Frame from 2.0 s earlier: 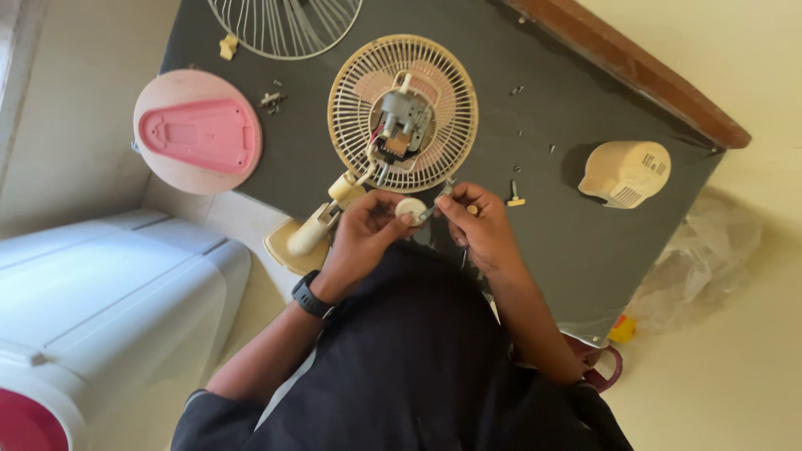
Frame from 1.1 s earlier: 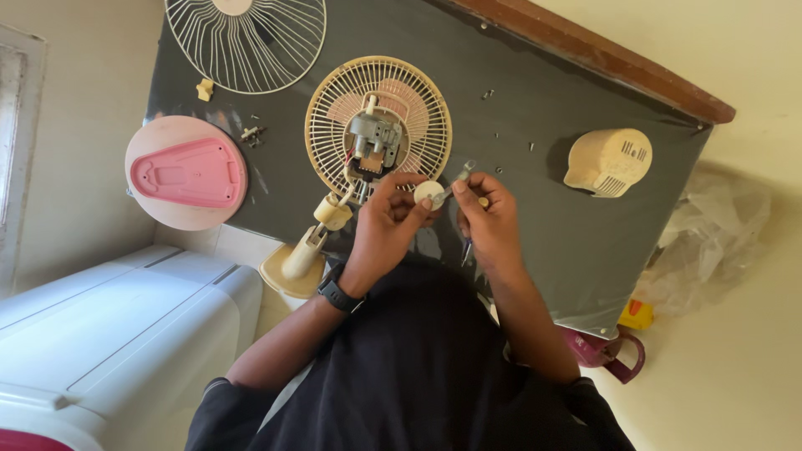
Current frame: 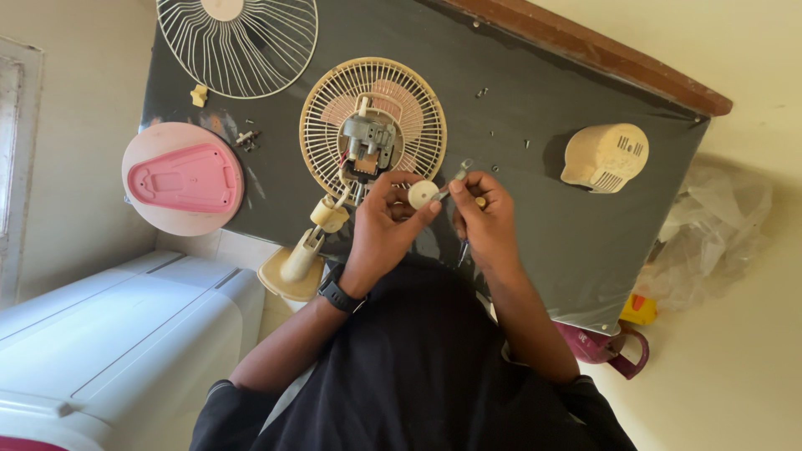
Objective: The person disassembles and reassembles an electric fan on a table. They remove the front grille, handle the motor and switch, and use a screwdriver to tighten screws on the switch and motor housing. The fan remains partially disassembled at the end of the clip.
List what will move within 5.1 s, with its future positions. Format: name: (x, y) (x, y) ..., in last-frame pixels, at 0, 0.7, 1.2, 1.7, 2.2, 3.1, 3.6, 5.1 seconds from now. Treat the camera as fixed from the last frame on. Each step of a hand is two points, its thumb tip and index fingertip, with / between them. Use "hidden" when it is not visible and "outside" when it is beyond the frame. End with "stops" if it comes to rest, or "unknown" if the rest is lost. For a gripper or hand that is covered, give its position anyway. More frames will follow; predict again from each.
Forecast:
round cream plastic gear wheel: (424, 195) (400, 191) (395, 192) (399, 192) (413, 210) (431, 233) (425, 232) (427, 247)
grey metal link arm: (452, 182) (429, 178) (424, 178) (428, 175) (448, 190) (459, 196) (445, 200) hidden
purple-handled screwdriver: (471, 232) (528, 120) (520, 128) (511, 136) (483, 239) (494, 233) (481, 235) (491, 254)
small metal screw: (479, 94) (479, 94) (476, 92) (459, 142) (433, 219) (449, 228) (443, 223) (442, 241)
left hand: (434, 206)/(419, 182) (409, 197)/(398, 177) (404, 197)/(393, 179) (409, 201)/(395, 179) (427, 222)/(412, 192) (436, 256)/(431, 207) (435, 256)/(418, 210) (434, 270)/(438, 227)
right hand: (457, 184)/(454, 189) (511, 108)/(512, 103) (484, 95)/(483, 84) (484, 138)/(492, 127) (438, 226)/(443, 211) (457, 231)/(454, 217) (447, 227)/(444, 218) (448, 246)/(451, 234)

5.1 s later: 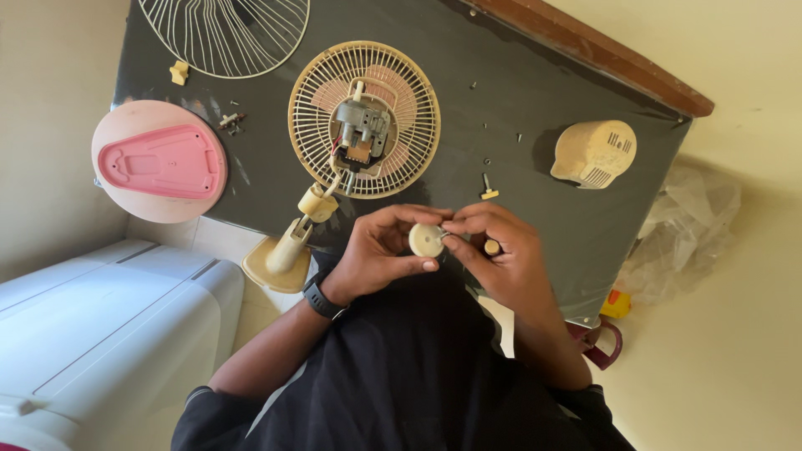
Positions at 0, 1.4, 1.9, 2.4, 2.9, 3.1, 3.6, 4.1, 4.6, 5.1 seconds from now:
round cream plastic gear wheel: (426, 239) (431, 247) (419, 250) (417, 250) (422, 255) (425, 258) stops
purple-handled screwdriver: (491, 248) (518, 244) (511, 115) (535, 121) (540, 174) (564, 233) (565, 217) (533, 151) (513, 111) (541, 171)
small metal screw: (445, 233) (464, 233) (489, 116) (493, 106) (498, 90) (498, 90) (498, 90) (498, 90) (492, 88) (504, 123)
small metal screw: (472, 85) (472, 85) (472, 85) (472, 77) (507, 156) (535, 218) (492, 140) (473, 105) (470, 112) (470, 112)
left hand: (433, 263)/(437, 219) (431, 271)/(438, 209) (421, 274)/(427, 213) (419, 274)/(424, 211) (422, 281)/(429, 212) (424, 285)/(434, 214) (424, 287)/(433, 216) stops
right hand: (448, 239)/(451, 227) (467, 241)/(471, 226) (490, 114)/(491, 106) (475, 96)/(475, 81) (491, 173)/(502, 160) (502, 235)/(526, 215) (515, 203)/(525, 195) (473, 113)/(478, 107) (493, 104)/(493, 86) (495, 163)/(506, 150)

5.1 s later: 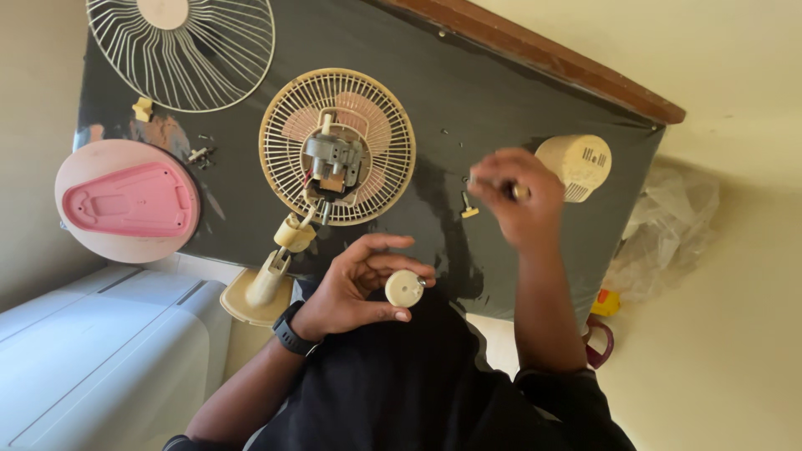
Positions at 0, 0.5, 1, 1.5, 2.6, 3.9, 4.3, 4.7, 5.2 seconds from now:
round cream plastic gear wheel: (403, 288) (407, 293) (414, 310) (414, 299) (382, 245) (393, 256) stops
grey metal link arm: hidden hidden hidden (440, 292) (420, 267) (416, 274) (424, 278) (409, 267) hidden
purple-handled screwdriver: (515, 192) (541, 254) (468, 271) (480, 274) (468, 259) (460, 258) (471, 254) (468, 271) (454, 275)
small metal screw: (472, 156) (494, 251) hidden hidden hidden hidden hidden hidden hidden
left hand: (403, 317)/(408, 241) (406, 323)/(412, 245) (412, 340)/(429, 271) (414, 327)/(430, 268) (382, 241)/(378, 236) (397, 261)/(407, 239) stops
right hand: (471, 185)/(480, 172) (485, 250)/(505, 242) (440, 292)/(429, 274) (451, 301)/(452, 287) (437, 281)/(444, 277) (429, 278)/(439, 277) (436, 265)/(431, 259) (426, 268)/(421, 249) (413, 268)/(408, 259)

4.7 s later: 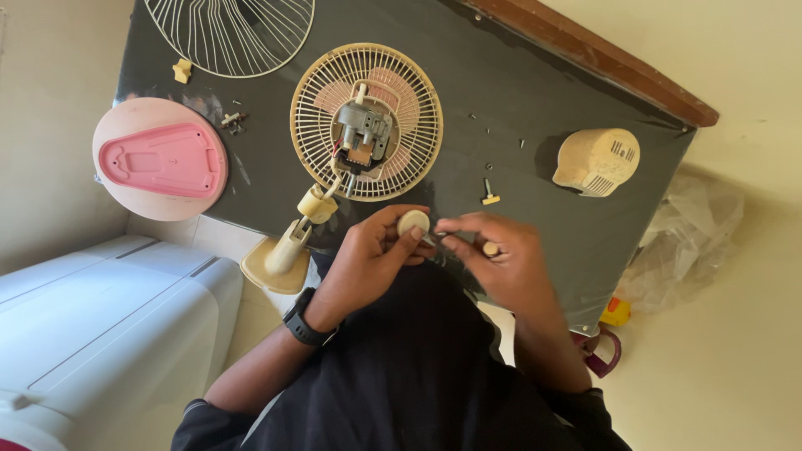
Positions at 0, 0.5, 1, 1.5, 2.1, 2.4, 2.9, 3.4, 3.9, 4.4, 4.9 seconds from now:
round cream plastic gear wheel: (414, 224) (415, 224) (425, 227) (436, 234) (434, 237) (435, 236) (432, 235) (426, 228) (429, 236) (430, 240) (422, 225)
grey metal link arm: (430, 242) hidden hidden hidden hidden hidden hidden hidden hidden hidden (443, 228)
purple-handled screwdriver: (490, 249) (475, 252) (485, 254) (502, 256) (494, 253) (490, 256) (491, 255) (493, 254) (486, 268) (514, 258) (541, 248)
left hand: (418, 231)/(427, 212) (419, 232)/(428, 213) (428, 250)/(436, 205) (432, 264)/(440, 202) (435, 265)/(438, 205) (435, 266)/(439, 203) (430, 262)/(436, 205) (428, 253)/(435, 203) (428, 263)/(433, 206) (429, 268)/(437, 208) (422, 251)/(434, 201)
right hand: (447, 243)/(444, 223) (434, 242)/(430, 232) (444, 241)/(441, 227) (454, 248)/(457, 235) (451, 244)/(453, 233) (447, 242)/(454, 233) (438, 238)/(452, 238) (459, 232)/(460, 219) (448, 244)/(452, 234) (444, 251)/(449, 238) (624, 235)/(595, 227)

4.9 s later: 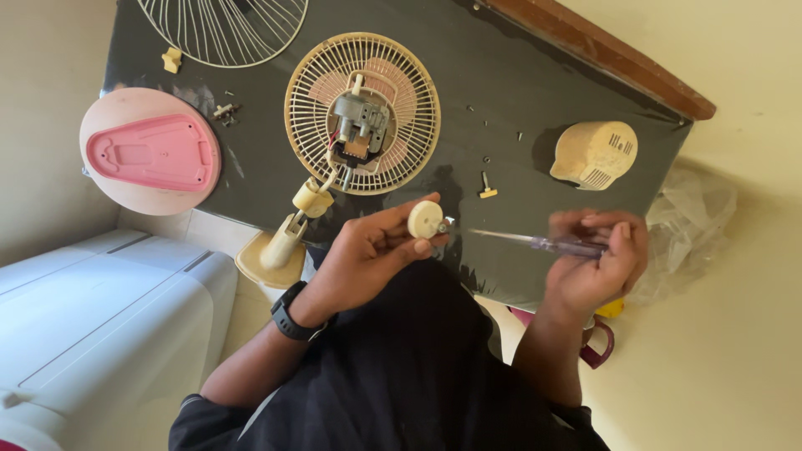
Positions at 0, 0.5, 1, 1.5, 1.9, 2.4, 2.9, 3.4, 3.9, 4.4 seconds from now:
grey metal link arm: (446, 223) (446, 218) (440, 213) (427, 201) (425, 199) (425, 199) hidden hidden hidden hidden
purple-handled screwdriver: (544, 243) (533, 250) (529, 270) (511, 272) (511, 275) (509, 273) (507, 269) (502, 247) (497, 244) (493, 245)
small metal screw: (442, 228) (436, 228) (432, 227) (429, 224) (430, 225) (431, 225) (431, 220) (434, 210) (432, 208) hidden
left hand: (424, 246)/(436, 195) (420, 242)/(433, 197) (418, 243)/(427, 196) (415, 240)/(417, 189) (416, 242)/(417, 190) (417, 244)/(418, 191) (419, 242)/(417, 184) (421, 232)/(425, 175) (413, 229)/(419, 179) (415, 229)/(419, 179)
right hand: (628, 230)/(598, 222) (570, 264)/(577, 227) (554, 291)/(559, 243) (519, 293)/(524, 267) (516, 291)/(521, 269) (514, 288)/(521, 266) (509, 283)/(517, 259) (516, 254)/(521, 254) (496, 253)/(523, 247) (499, 252)/(506, 247)

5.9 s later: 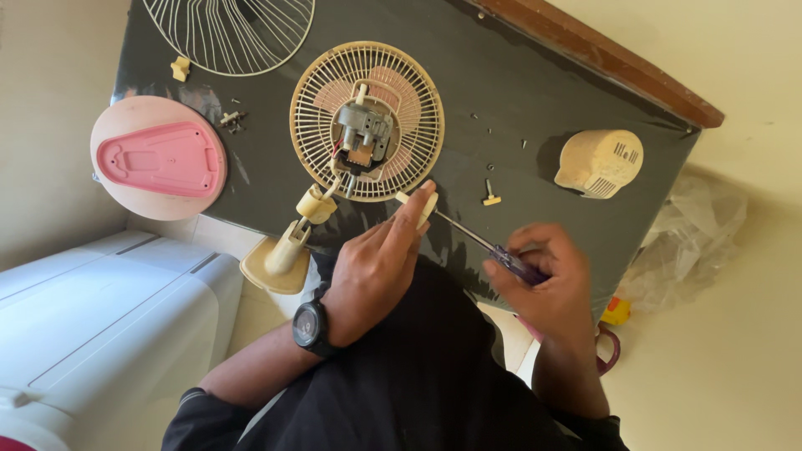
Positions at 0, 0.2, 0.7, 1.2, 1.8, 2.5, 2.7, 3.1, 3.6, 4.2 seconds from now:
round cream plastic gear wheel: (426, 209) (422, 208) (428, 213) (419, 206) (424, 201) (425, 206) (411, 196) (416, 231) (397, 237) (403, 250)
grey metal link arm: hidden hidden hidden hidden (445, 215) (449, 219) (422, 220) (443, 222) (413, 212) (437, 239)
purple-handled screwdriver: (495, 252) (497, 247) (497, 250) (494, 245) (477, 232) (480, 221) (435, 248) (499, 175) (484, 112) (473, 161)
small metal screw: hidden hidden hidden hidden (438, 210) (436, 215) (423, 203) (414, 222) (404, 243) hidden
left hand: (422, 229)/(424, 184) (416, 228)/(419, 180) (423, 230)/(425, 187) (420, 224)/(420, 178) (421, 217)/(430, 184) (419, 214)/(428, 195) (408, 207)/(414, 191) (410, 232)/(415, 220) (396, 229)/(408, 232) (416, 263)/(413, 251)
right hand: (496, 267)/(516, 248) (493, 257)/(509, 247) (499, 253)/(511, 247) (492, 256)/(509, 240) (446, 253)/(474, 223) (452, 227)/(472, 206) (418, 260)/(437, 222) (469, 205)/(483, 180) (477, 126)/(487, 111) (462, 183)/(461, 177)

